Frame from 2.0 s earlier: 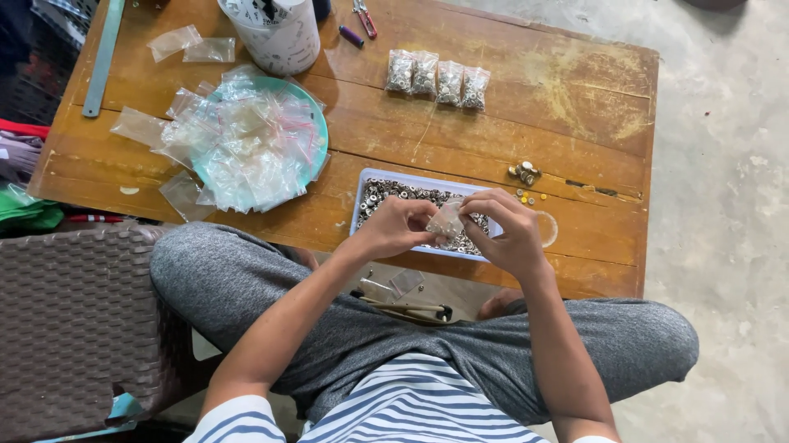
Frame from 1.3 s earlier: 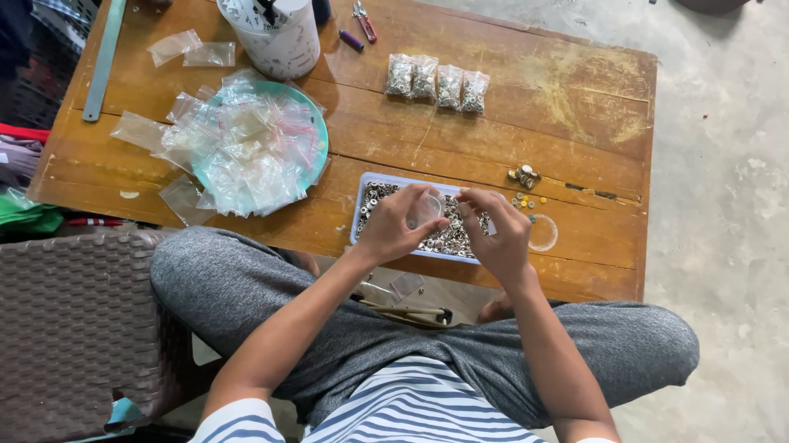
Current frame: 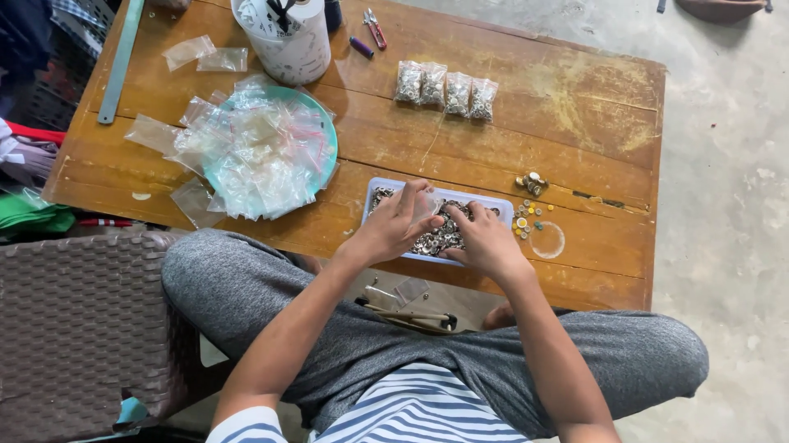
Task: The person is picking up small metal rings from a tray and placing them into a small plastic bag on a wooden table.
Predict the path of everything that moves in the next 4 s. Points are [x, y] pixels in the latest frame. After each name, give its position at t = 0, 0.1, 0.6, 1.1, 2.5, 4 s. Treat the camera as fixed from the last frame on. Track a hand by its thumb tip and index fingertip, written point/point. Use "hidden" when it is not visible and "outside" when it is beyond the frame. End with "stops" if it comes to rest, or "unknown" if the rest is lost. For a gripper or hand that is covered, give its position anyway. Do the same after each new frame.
small clear plastic bag: [423, 207] [424, 207] [426, 209] [423, 206] [431, 221] [434, 225]
left hand: [443, 218]/[429, 192] [441, 219]/[429, 193] [441, 221]/[433, 191] [436, 217]/[430, 189] [448, 231]/[443, 205] [449, 238]/[446, 208]
right hand: [447, 254]/[448, 208] [442, 252]/[445, 205] [453, 242]/[443, 214] [440, 225]/[431, 213] [459, 221]/[457, 212] [449, 229]/[447, 223]

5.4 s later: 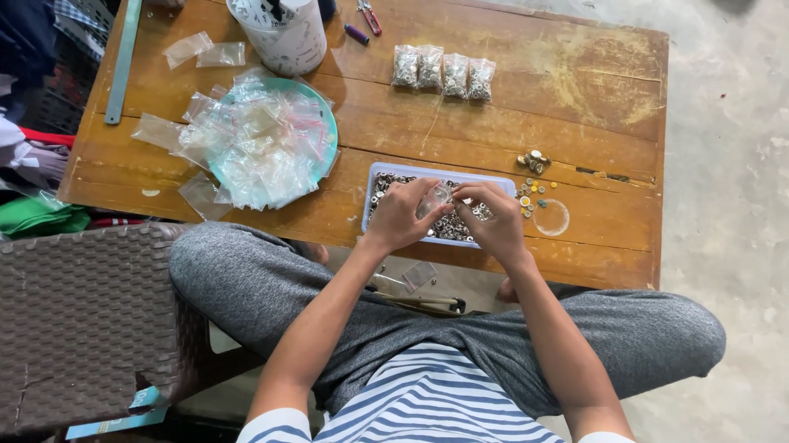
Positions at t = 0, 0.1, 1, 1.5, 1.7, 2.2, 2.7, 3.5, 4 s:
small clear plastic bag: [434, 201] [435, 201] [411, 189] [436, 202] [437, 202] [412, 187] [421, 192] [436, 201] [428, 199]
left hand: [452, 210]/[443, 186] [452, 211]/[444, 187] [437, 189]/[424, 165] [453, 212]/[447, 182] [453, 214]/[447, 183] [433, 182]/[428, 169] [441, 193]/[431, 175] [452, 211]/[445, 182] [448, 202]/[439, 183]
right hand: [455, 202]/[453, 197] [458, 200]/[455, 195] [441, 222]/[433, 215] [457, 215]/[456, 207] [460, 205]/[458, 195] [448, 201]/[442, 182] [449, 230]/[439, 224] [451, 204]/[444, 188] [446, 217]/[443, 201]

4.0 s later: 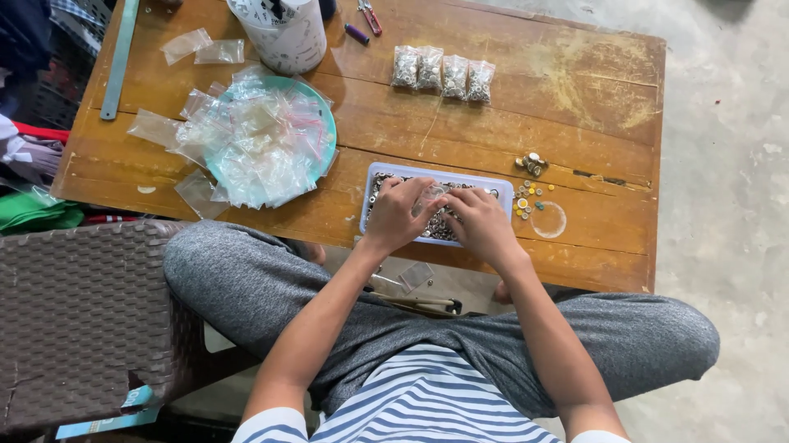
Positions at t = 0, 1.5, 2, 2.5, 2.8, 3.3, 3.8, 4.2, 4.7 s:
small clear plastic bag: [428, 199] [432, 200] [430, 198] [434, 204] [433, 209] [444, 203] [446, 199] [446, 202] [450, 207]
left hand: [448, 203]/[438, 184] [449, 207]/[442, 188] [446, 204]/[439, 188] [454, 214]/[443, 190] [453, 221]/[444, 190] [452, 222]/[449, 201] [451, 219]/[451, 203] [457, 220]/[454, 208] [450, 222]/[451, 216]
right hand: [445, 218]/[442, 202] [457, 195]/[450, 187] [448, 219]/[442, 215] [454, 203]/[456, 194] [441, 217]/[442, 209] [463, 202]/[456, 198] [465, 197]/[460, 193] stops

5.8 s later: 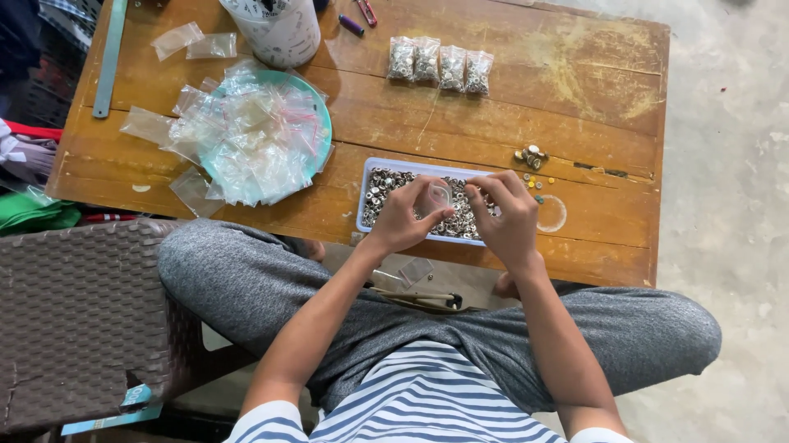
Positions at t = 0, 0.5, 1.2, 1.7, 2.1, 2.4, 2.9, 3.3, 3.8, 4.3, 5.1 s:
small clear plastic bag: [433, 199] [422, 193] [436, 203] [424, 194] [419, 192] [419, 189] [424, 194] [433, 204] [424, 196] [426, 197] [430, 199]
left hand: [453, 213]/[447, 186] [441, 194]/[440, 180] [458, 216]/[442, 196] [446, 198]/[438, 190] [444, 195]/[431, 185] [444, 195]/[428, 180] [447, 199]/[436, 187] [453, 214]/[445, 196] [444, 198]/[443, 189] [447, 202]/[442, 191] [449, 206]/[443, 195]
right hand: [469, 185]/[467, 182] [450, 212]/[446, 208] [463, 193]/[461, 187] [452, 203]/[452, 176] [439, 224]/[433, 215] [451, 215]/[447, 211] [461, 205]/[456, 196] [453, 199]/[450, 190] [432, 219]/[430, 206] [451, 218]/[448, 214] [465, 195]/[455, 191]

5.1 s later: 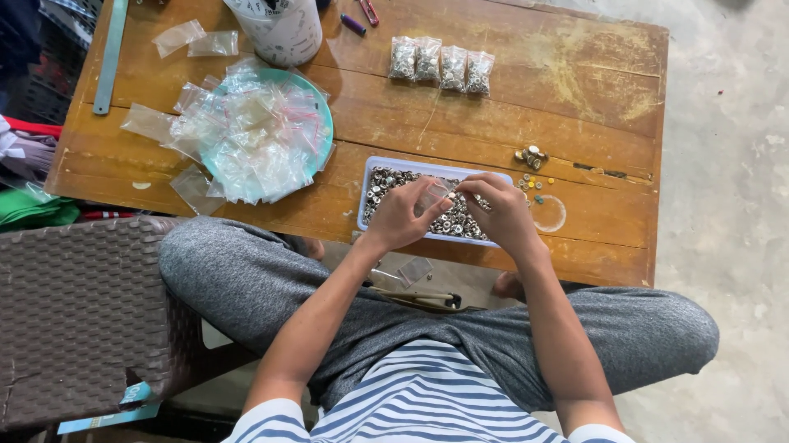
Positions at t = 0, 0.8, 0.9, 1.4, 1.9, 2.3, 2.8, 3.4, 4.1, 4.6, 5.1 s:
small clear plastic bag: [433, 197] [438, 204] [437, 202] [431, 199] [432, 197] [432, 199] [434, 200] [431, 198] [438, 198] [439, 195] [449, 194]
left hand: [452, 204]/[446, 193] [455, 212]/[450, 196] [456, 211]/[451, 195] [453, 206]/[450, 192] [452, 206]/[449, 192] [452, 207]/[449, 192] [451, 206]/[448, 191] [453, 204]/[449, 191] [455, 203]/[450, 188] [459, 206]/[453, 189] [459, 214]/[460, 180]
right hand: [467, 194]/[458, 190] [458, 198]/[450, 189] [465, 192]/[456, 182] [447, 222]/[447, 215] [458, 213]/[447, 207] [462, 204]/[453, 198] [463, 205]/[451, 192] [469, 210]/[461, 203] [463, 196]/[456, 184] [461, 185]/[457, 176] [471, 196]/[465, 188]

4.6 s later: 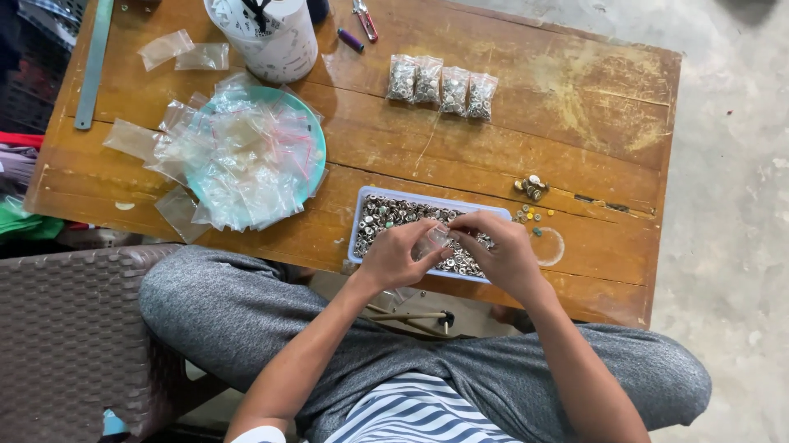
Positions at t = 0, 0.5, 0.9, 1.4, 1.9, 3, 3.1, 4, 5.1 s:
small clear plastic bag: [432, 242] [442, 244] [445, 236] [427, 226] [424, 235] [425, 239] [429, 239] [430, 236] [424, 244]
left hand: [452, 254]/[446, 234] [451, 264]/[454, 229] [446, 260]/[443, 240] [438, 246]/[428, 221] [444, 250]/[429, 228] [444, 247]/[436, 227] [448, 257]/[439, 227] [446, 264]/[441, 220] [445, 254]/[435, 227]
right hand: [455, 234]/[450, 226] [464, 247]/[458, 240] [483, 227]/[480, 212] [453, 248]/[450, 239] [460, 237]/[449, 230] [460, 236]/[453, 224] [448, 246]/[448, 233] [462, 233]/[460, 223] [463, 233]/[458, 226]

